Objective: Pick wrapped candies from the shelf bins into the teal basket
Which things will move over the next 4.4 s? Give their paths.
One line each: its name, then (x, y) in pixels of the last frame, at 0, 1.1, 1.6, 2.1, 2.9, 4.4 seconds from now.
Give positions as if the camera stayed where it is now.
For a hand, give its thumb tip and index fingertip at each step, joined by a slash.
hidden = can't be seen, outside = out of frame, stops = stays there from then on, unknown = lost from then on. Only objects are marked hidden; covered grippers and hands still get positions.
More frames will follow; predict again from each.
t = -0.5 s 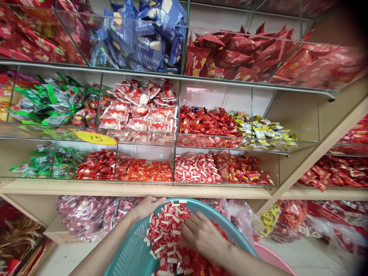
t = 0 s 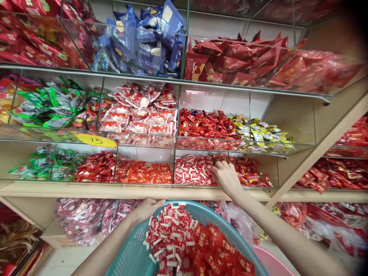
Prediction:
teal plastic basket: (185, 247) (185, 252) (181, 255) (183, 248) (185, 238) hidden
right hand: (213, 171)/(215, 173) (208, 173)/(210, 177) (173, 244)/(173, 250) (164, 275)/(170, 275) (194, 182)/(196, 184) (204, 169)/(204, 171)

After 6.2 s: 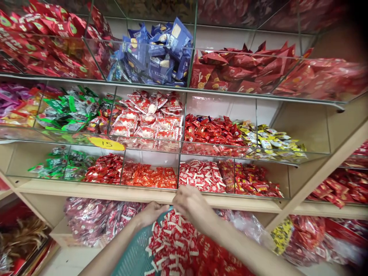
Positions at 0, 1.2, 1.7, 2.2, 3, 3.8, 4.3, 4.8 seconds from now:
teal plastic basket: (183, 250) (187, 248) (185, 255) (183, 262) (185, 260) (183, 254) (185, 247) hidden
right hand: (175, 205)/(177, 207) (196, 180)/(197, 184) (200, 173)/(200, 178) (164, 232)/(165, 239) (144, 264)/(151, 262) (167, 231)/(172, 233) (193, 171)/(191, 171) (192, 174)/(192, 178)

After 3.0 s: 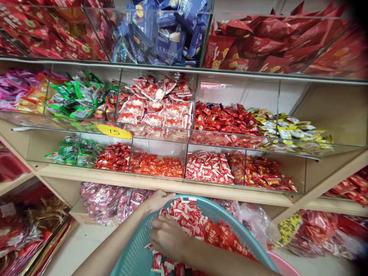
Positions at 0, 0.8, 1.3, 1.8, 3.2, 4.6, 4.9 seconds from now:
teal plastic basket: (191, 243) (189, 238) (191, 232) hidden (185, 247) hidden (192, 233)
right hand: (152, 244)/(158, 242) (174, 217)/(179, 219) (200, 161)/(197, 161) (199, 164)/(199, 168) (183, 200)/(182, 204) (196, 171)/(195, 172) (196, 171)/(192, 171)

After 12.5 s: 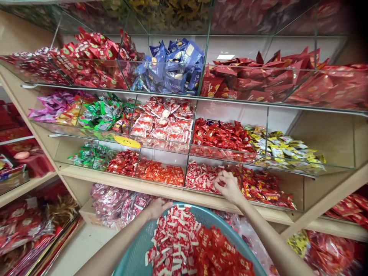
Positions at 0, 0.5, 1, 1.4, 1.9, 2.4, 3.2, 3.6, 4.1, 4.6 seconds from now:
teal plastic basket: (187, 247) (186, 247) (188, 242) (191, 238) (190, 236) (191, 239) (190, 245) (186, 247) (188, 247) (190, 246)
right hand: (214, 181)/(215, 186) (180, 223)/(184, 227) (155, 249)/(161, 250) (157, 250)/(164, 241) (212, 177)/(212, 179) (214, 175)/(212, 176) (218, 176)/(218, 180) (188, 219)/(189, 224) (186, 235)/(183, 237) (183, 236)/(180, 236)

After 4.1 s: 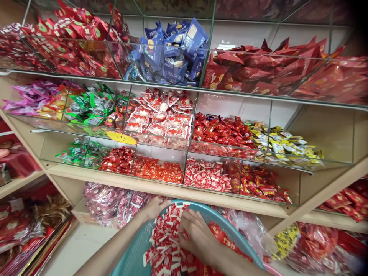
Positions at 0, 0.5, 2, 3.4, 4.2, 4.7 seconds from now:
right hand: (185, 234)/(183, 235) (183, 234)/(179, 235) (205, 166)/(207, 171) (151, 239)/(155, 239) (202, 182)/(201, 184) (195, 177)/(196, 180)

